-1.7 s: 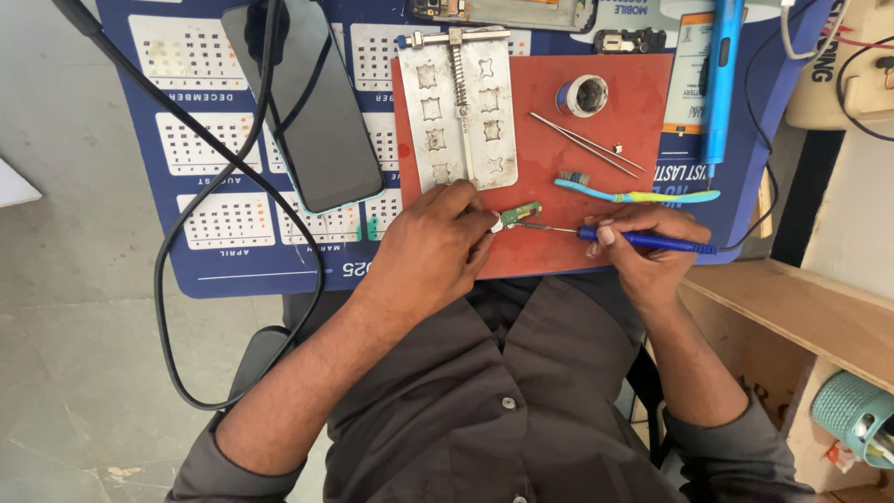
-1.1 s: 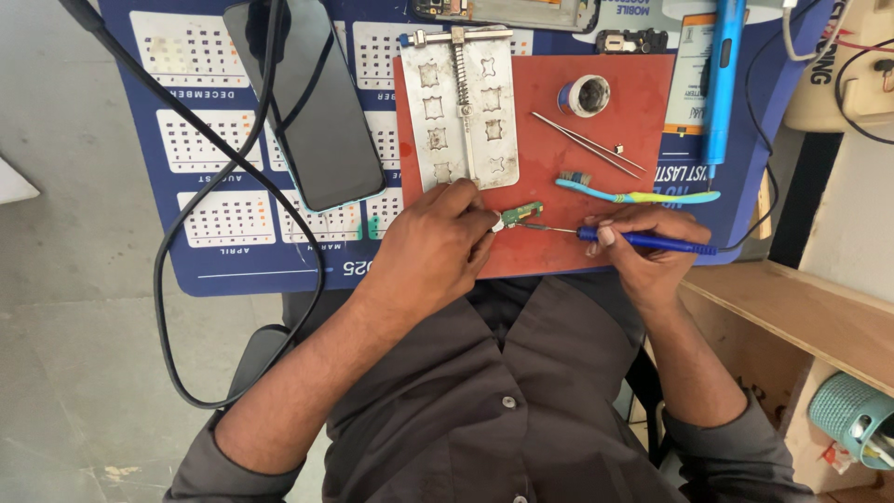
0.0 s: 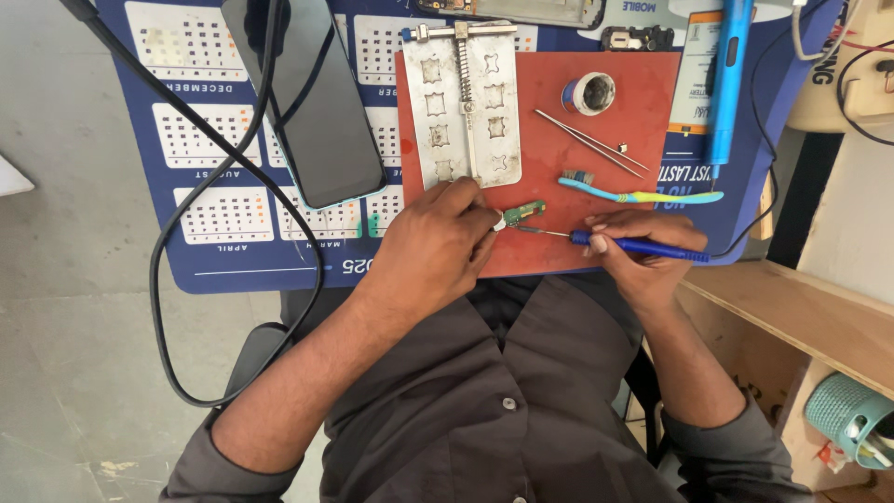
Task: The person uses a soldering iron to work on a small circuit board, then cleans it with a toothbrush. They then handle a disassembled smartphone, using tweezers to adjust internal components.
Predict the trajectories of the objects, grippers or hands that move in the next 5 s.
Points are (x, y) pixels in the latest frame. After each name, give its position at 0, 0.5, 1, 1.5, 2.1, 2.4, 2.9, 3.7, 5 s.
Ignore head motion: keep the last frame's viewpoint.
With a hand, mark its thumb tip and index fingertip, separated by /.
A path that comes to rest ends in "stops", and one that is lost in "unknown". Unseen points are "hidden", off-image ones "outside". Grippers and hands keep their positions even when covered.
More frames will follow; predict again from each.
right hand: (594, 232)/(605, 235) (594, 231)/(605, 236) (595, 231)/(604, 232) (595, 230)/(605, 235) (596, 231)/(604, 233) (595, 229)/(603, 233) (596, 231)/(604, 231) (596, 232)/(604, 235) outside

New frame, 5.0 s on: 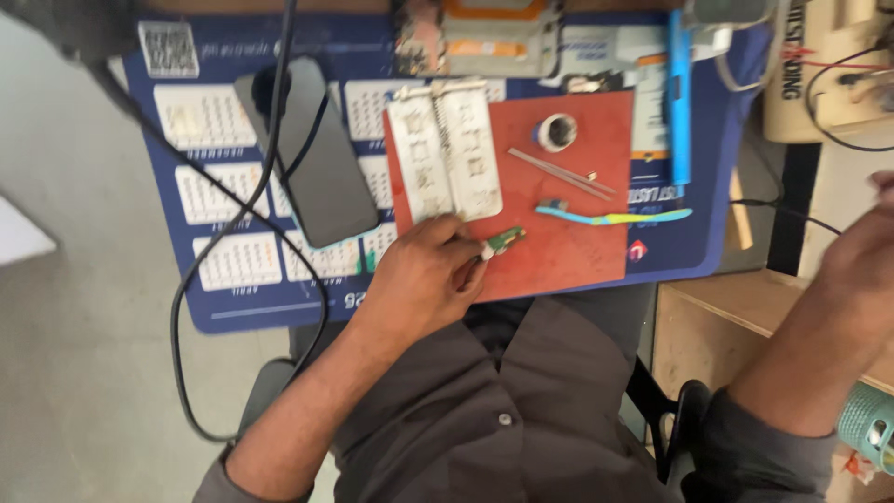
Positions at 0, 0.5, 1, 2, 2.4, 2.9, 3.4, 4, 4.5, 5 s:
small green circuit board: (501, 242) (497, 244) (500, 244) (544, 296) (546, 302) (545, 303) (548, 306) (546, 315) (514, 298) (607, 179)
left hand: (480, 265)/(478, 258) (470, 261)/(473, 250) (473, 261)/(476, 248) (499, 303)/(512, 293) (501, 304)/(513, 297) (496, 299)/(510, 298) (506, 322)/(517, 299) (509, 323)/(519, 303) (503, 307)/(503, 297) (479, 246)/(459, 244)
right hand: outside/(887, 176) outside outside (573, 303)/(588, 261) (574, 301)/(585, 276) (572, 307)/(582, 278) (577, 299)/(590, 287) (571, 308)/(591, 294) (522, 308)/(527, 285) (619, 188)/(626, 168)

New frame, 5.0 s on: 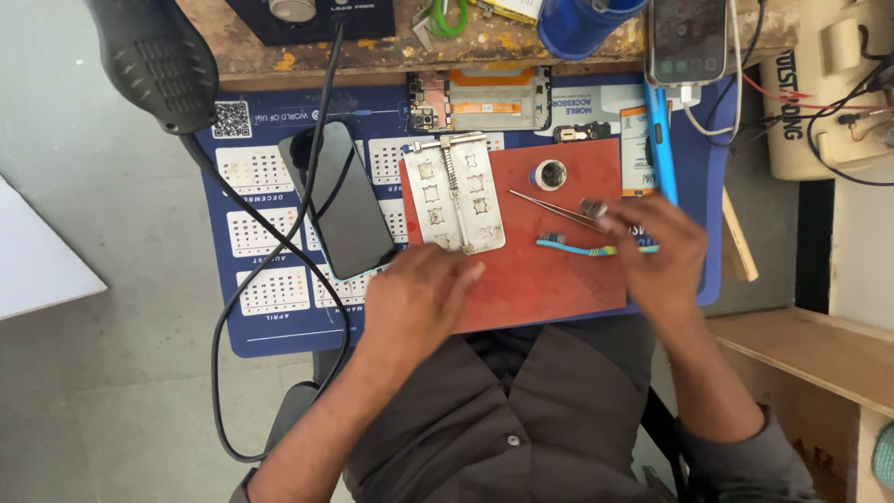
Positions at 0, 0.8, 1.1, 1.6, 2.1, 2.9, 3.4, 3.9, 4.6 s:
small green circuit board: (594, 210) (602, 187) stops
metal circuit board holder: (455, 196) (464, 272) (243, 344) (220, 175) (252, 158) (238, 167) stops
disassembled smartphone frame: (479, 98) (479, 98) (479, 98) (479, 98) (479, 98) (456, 110) (438, 242) (467, 303) (465, 300)
left hand: (479, 271)/(461, 269) (462, 279)/(435, 294) (233, 367)/(244, 352) (220, 180)/(217, 197) (261, 166)/(236, 184) (277, 315)/(268, 319) (415, 311)/(350, 205) (463, 344)/(443, 211) (483, 354)/(450, 231)
right hand: (606, 218)/(610, 200) (634, 204)/(637, 176) (627, 228)/(630, 194) (605, 243)/(601, 214) (587, 242)/(580, 215) (477, 150)/(468, 75) (475, 283)/(470, 202) (487, 302)/(485, 287) (471, 306)/(474, 298)

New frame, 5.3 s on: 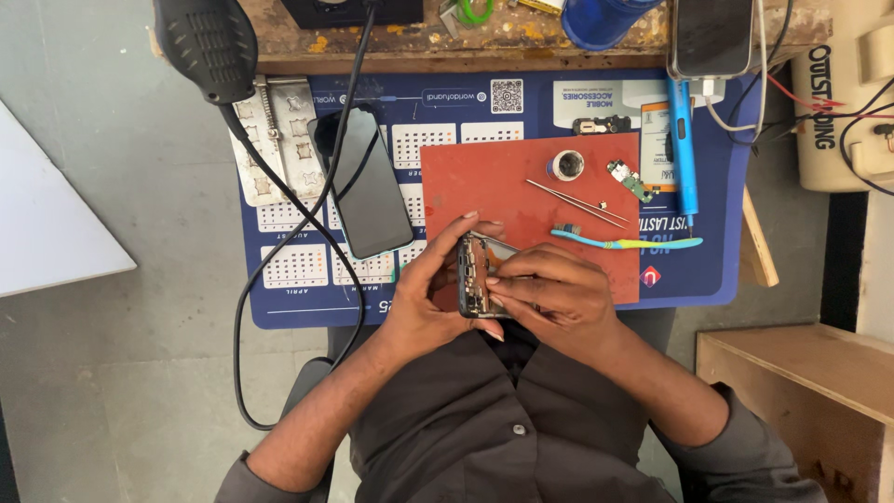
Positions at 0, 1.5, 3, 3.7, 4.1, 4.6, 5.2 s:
disassembled smartphone frame: (489, 277) (466, 256) (466, 255) (456, 254) (460, 254) (474, 263) (481, 259)
left hand: (505, 331)/(477, 213) (449, 262)/(410, 195) (449, 254)/(409, 187) (454, 268)/(394, 192) (456, 273)/(398, 196) (481, 300)/(423, 205) (483, 303)/(432, 209)
right hand: (495, 297)/(490, 281) (515, 314)/(543, 232) (529, 305)/(509, 281) (522, 303)/(504, 283) (523, 301)/(499, 271) (505, 326)/(499, 250) (510, 323)/(506, 243)

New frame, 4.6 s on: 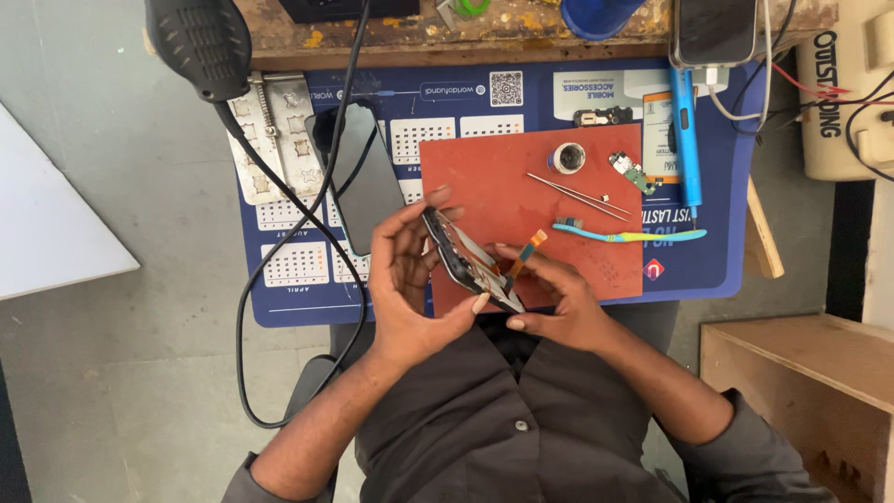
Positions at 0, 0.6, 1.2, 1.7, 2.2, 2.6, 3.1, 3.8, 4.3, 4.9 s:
disassembled smartphone frame: (475, 261) (482, 256) (489, 255) (512, 251) (553, 234) (584, 245) (547, 297) (607, 274) (666, 240) (529, 218)
phone display panel with orange flex cable: (458, 268) (461, 265) (465, 268) (467, 278) (468, 276) (460, 258) (445, 261) (425, 255) (432, 255) (439, 260)
left hand: (483, 298)/(423, 203) (484, 301)/(432, 206) (485, 303)/(432, 212) (489, 312)/(439, 230) (483, 308)/(423, 211) (483, 292)/(403, 200) (498, 290)/(457, 231) (460, 275)/(427, 220) (458, 281)/(440, 226) (462, 277)/(466, 220)
right hand: (507, 324)/(501, 248) (512, 321)/(508, 240) (514, 315)/(515, 236) (526, 313)/(520, 234) (543, 297)/(545, 231) (530, 303)/(560, 210) (508, 331)/(567, 231) (530, 318)/(584, 213) (587, 307)/(627, 191) (550, 257)/(545, 238)

